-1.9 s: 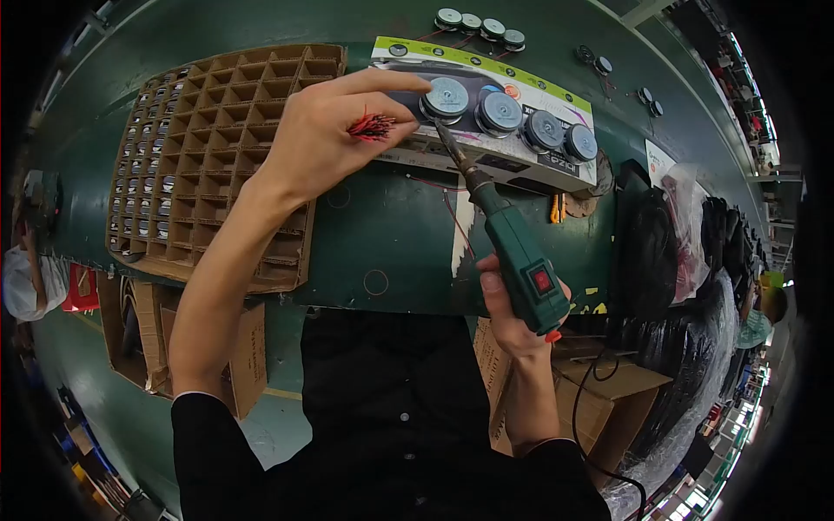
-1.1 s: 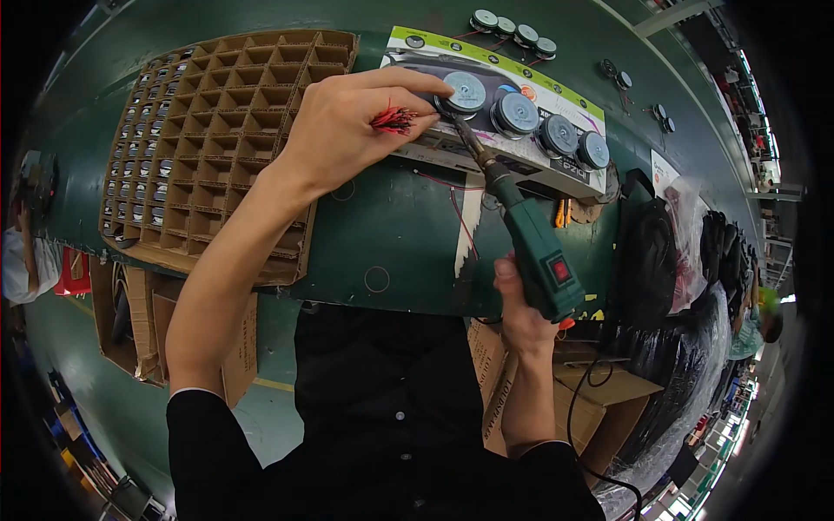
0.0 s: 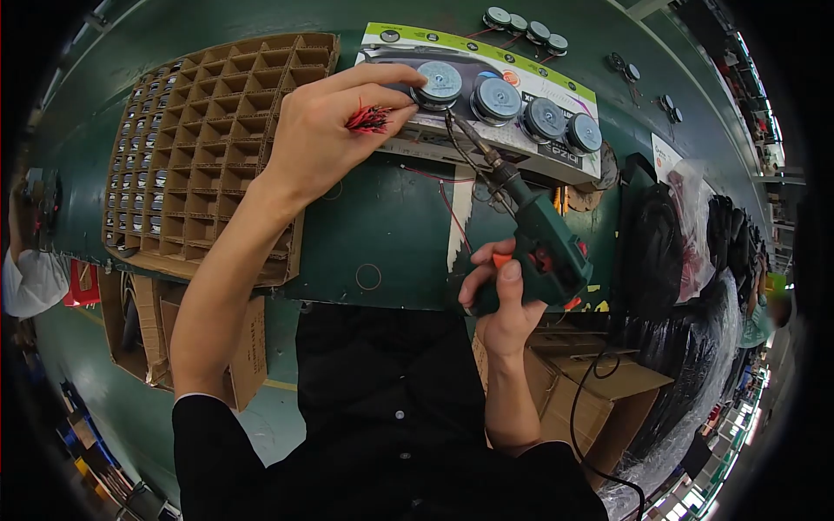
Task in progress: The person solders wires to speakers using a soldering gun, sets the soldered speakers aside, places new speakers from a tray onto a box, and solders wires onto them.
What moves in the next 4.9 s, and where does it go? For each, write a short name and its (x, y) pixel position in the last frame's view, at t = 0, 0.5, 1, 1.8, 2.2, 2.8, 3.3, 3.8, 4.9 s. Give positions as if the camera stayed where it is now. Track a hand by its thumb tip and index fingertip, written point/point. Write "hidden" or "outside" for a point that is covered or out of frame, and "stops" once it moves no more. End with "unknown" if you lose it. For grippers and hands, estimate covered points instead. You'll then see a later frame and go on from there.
green soldering gun: (545, 237) (550, 230) (556, 217) (577, 240) (599, 259) (574, 248) (604, 252) (617, 207) (592, 241)
bundle of red and black wires: (369, 120) (362, 125) (399, 128) (410, 124) (339, 157) (349, 177) (429, 184) (437, 241) (448, 138)
red and black wire lead: (417, 111) (428, 108) (448, 113) (448, 114) (457, 126) stops
red and black wire lead: hidden hidden hidden hidden hidden (466, 244) (505, 213) (511, 214) (477, 120)
left hand: (400, 113)/(406, 99) (406, 120)/(404, 108) (427, 122)/(426, 108) (435, 117)/(429, 109) (426, 111)/(409, 88) (305, 101)/(370, 112) (515, 189)/(512, 175) (492, 224)/(496, 194) (462, 126)/(460, 115)
right hand: (513, 264)/(500, 243) (526, 244)/(505, 232) (531, 236)/(511, 228) (546, 263)/(531, 241) (529, 280)/(549, 243) (481, 269)/(503, 251) (516, 263)/(566, 231) (522, 223)/(537, 211) (547, 262)/(544, 259)

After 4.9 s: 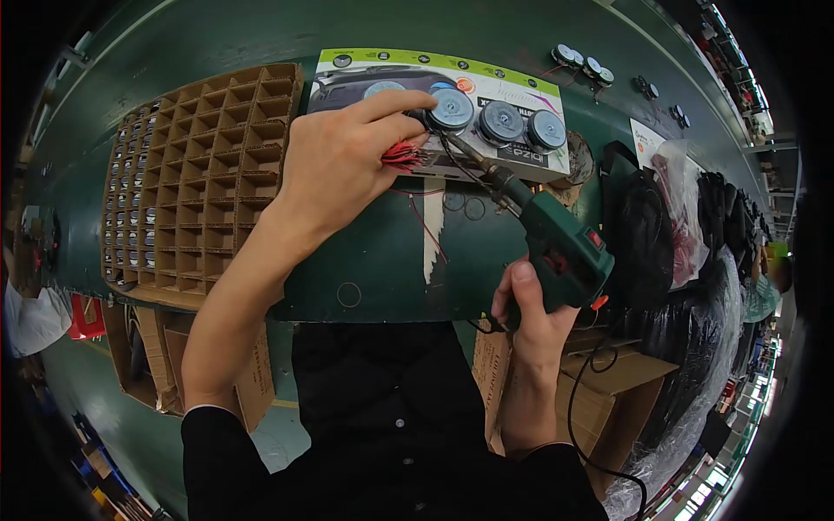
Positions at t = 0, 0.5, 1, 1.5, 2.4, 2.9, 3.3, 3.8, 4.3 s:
green soldering gun: (560, 240) (558, 247) (567, 262) (564, 245) (580, 229) (572, 238) (605, 277) (557, 258) (623, 278)
bundle of red and black wires: (401, 155) (405, 150) (401, 149) (403, 164) (421, 157) (422, 155) (421, 156) (414, 234) (328, 198)
red and black wire lead: (427, 134) (431, 135) (434, 135) (458, 136) (456, 138) (456, 137) (454, 139) (467, 155) (467, 155)
left hand: (415, 141)/(412, 131) (416, 140)/(413, 129) (415, 138)/(418, 127) (436, 154)/(437, 138) (442, 146)/(440, 134) (444, 147)/(442, 135) (447, 147)/(442, 135) (389, 164)/(453, 151) (309, 127)/(350, 116)
right hand: (515, 266)/(513, 263) (515, 276)/(512, 263) (533, 284)/(525, 264) (535, 261)/(520, 252) (567, 246)/(539, 260) (551, 262)/(520, 266) (582, 300)/(558, 267) (467, 272)/(470, 267) (537, 276)/(567, 253)

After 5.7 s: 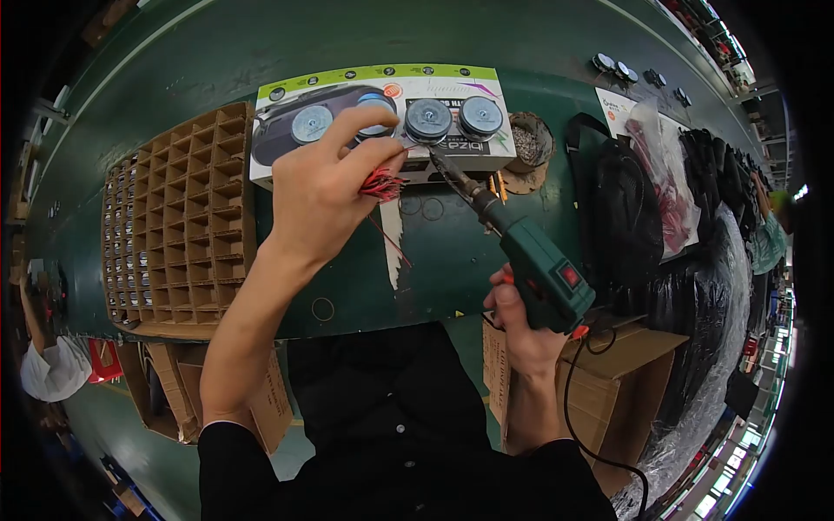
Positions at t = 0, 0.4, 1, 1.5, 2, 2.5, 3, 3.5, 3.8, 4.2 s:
green soldering gun: (541, 264) (544, 237) (530, 246) (569, 256) (589, 244) (596, 270) (555, 242) (562, 234) (561, 236) (582, 249)
bundle of red and black wires: (380, 184) (385, 174) (386, 169) (384, 170) (381, 176) (437, 122) (398, 170) (407, 172) stops
red and black wire lead: (408, 150) (407, 148) (409, 147) (409, 148) (437, 147) stops
left hand: (393, 160)/(391, 147) (393, 159)/(391, 151) (398, 158)/(394, 150) (396, 155)/(394, 149) (413, 162)/(420, 142) (433, 128)/(439, 114) (428, 157)/(420, 149) (430, 156)/(420, 152) (422, 155)/(417, 149) (423, 154)/(418, 147)
right hand: (499, 287)/(505, 272) (499, 262)/(502, 247) (482, 272)/(492, 266) (524, 284)/(523, 249) (568, 267)/(545, 246) (562, 290)/(557, 260) (527, 268)/(517, 247) (530, 262)/(519, 247) (528, 261)/(518, 255) (545, 275)/(530, 263)

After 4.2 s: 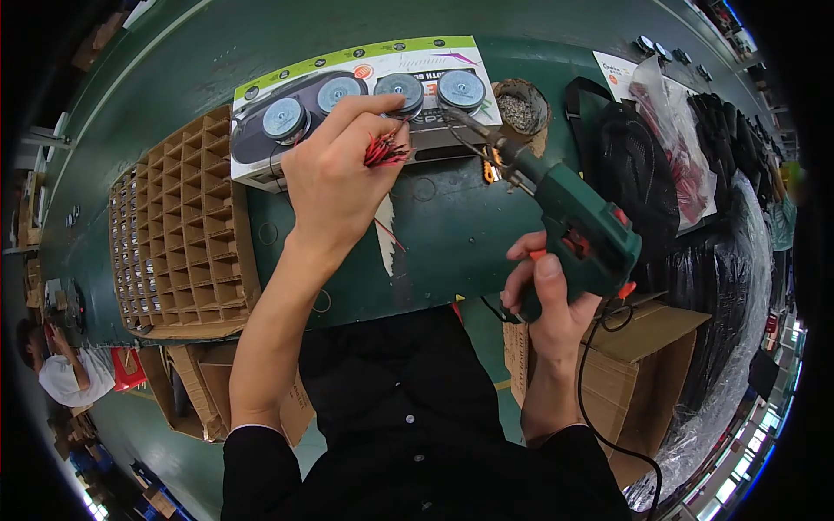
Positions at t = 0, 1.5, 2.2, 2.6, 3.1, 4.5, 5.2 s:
green soldering gun: (581, 221) (607, 253) (564, 101) (482, 43) (578, 230) (604, 235) (571, 211)
bundle of red and black wires: (384, 151) (368, 211) (347, 215) (352, 153) (413, 142) (421, 134) (419, 132)
red and black wire lead: (407, 124) (387, 144) stops
red and black wire lead: hidden (470, 216) (417, 177) (414, 136) (443, 117) (446, 114) (447, 112)
left hand: (397, 132)/(389, 125) (429, 166)/(444, 169) (406, 190)/(401, 173) (397, 142)/(400, 125) (433, 129)/(432, 119) (436, 123)/(434, 116) (436, 121)/(434, 114)
right hand: (538, 253)/(525, 240) (500, 256)/(548, 227) (482, 145)/(505, 113) (466, 91)/(481, 52) (544, 250)/(545, 221) (564, 259)/(563, 239) (535, 236)/(537, 217)

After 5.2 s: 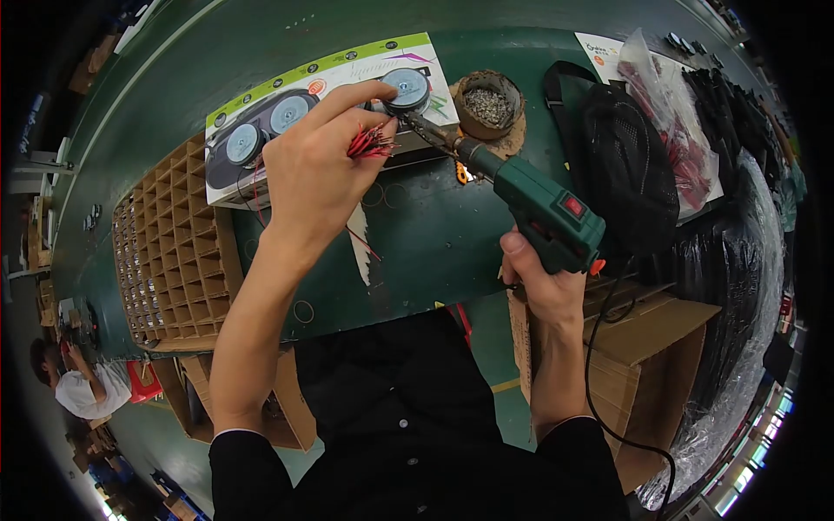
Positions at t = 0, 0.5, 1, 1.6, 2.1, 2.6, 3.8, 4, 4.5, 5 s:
green soldering gun: (545, 208) (556, 192) (566, 221) (565, 199) (565, 199) (565, 198) (577, 160) (579, 165) (574, 234) (545, 214)
bundle of red and black wires: (369, 142) (368, 142) (368, 142) (367, 144) (366, 146) (339, 145) (366, 248) (365, 258) (342, 174) (360, 158)
red and black wire lead: (396, 117) (396, 118) (397, 118) (396, 120) (396, 122) (385, 120) (450, 217) (449, 212) (381, 129) (387, 125)
right hand: (503, 240)/(508, 218) (525, 219)/(512, 211) (533, 248)/(517, 228) (530, 223)/(519, 216) (529, 222)/(518, 214) (531, 221)/(520, 213) (469, 218)/(494, 171) (470, 214)/(503, 168) (527, 262)/(527, 225) (502, 242)/(503, 222)

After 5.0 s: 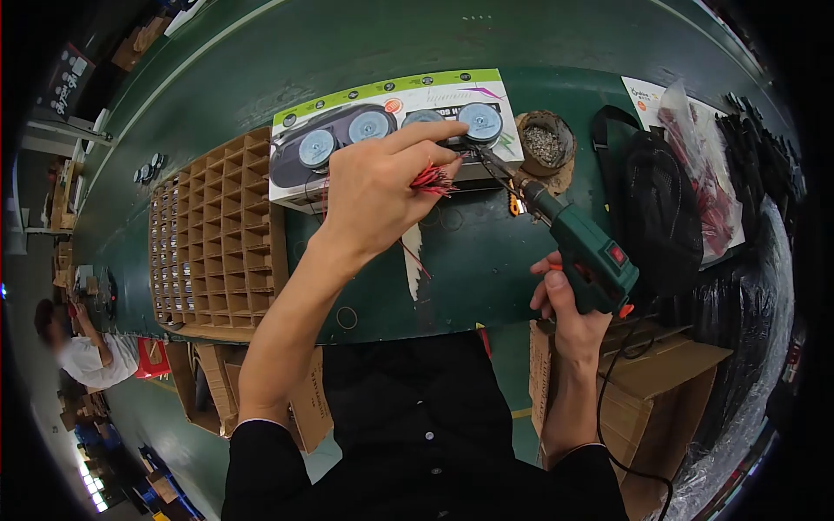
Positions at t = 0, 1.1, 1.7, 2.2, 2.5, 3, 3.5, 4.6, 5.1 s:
green soldering gun: (589, 251) (613, 266) (601, 257) (603, 242) (605, 236) (606, 233) (610, 233) (634, 251) (612, 236)
bundle of red and black wires: (433, 181) (430, 183) (431, 184) (429, 183) (430, 183) (408, 196) (455, 188) (467, 183) (467, 182)
red and black wire lead: (461, 154) (462, 154) (464, 154) (462, 154) (463, 153) (460, 156) (485, 154) stops
left hand: (445, 164)/(446, 159) (453, 159)/(450, 157) (452, 161)/(450, 157) (454, 159)/(450, 155) (451, 160)/(449, 156) (445, 162)/(447, 151) (475, 166)/(473, 154) (477, 158)/(475, 150) (479, 160)/(477, 152)
right hand: (550, 273)/(551, 254) (579, 285)/(571, 270) (567, 274)/(561, 261) (574, 261)/(562, 253) (576, 259)/(562, 252) (579, 253)/(566, 248) (582, 250)/(571, 257) (613, 271)/(591, 257) (606, 251)/(583, 239)

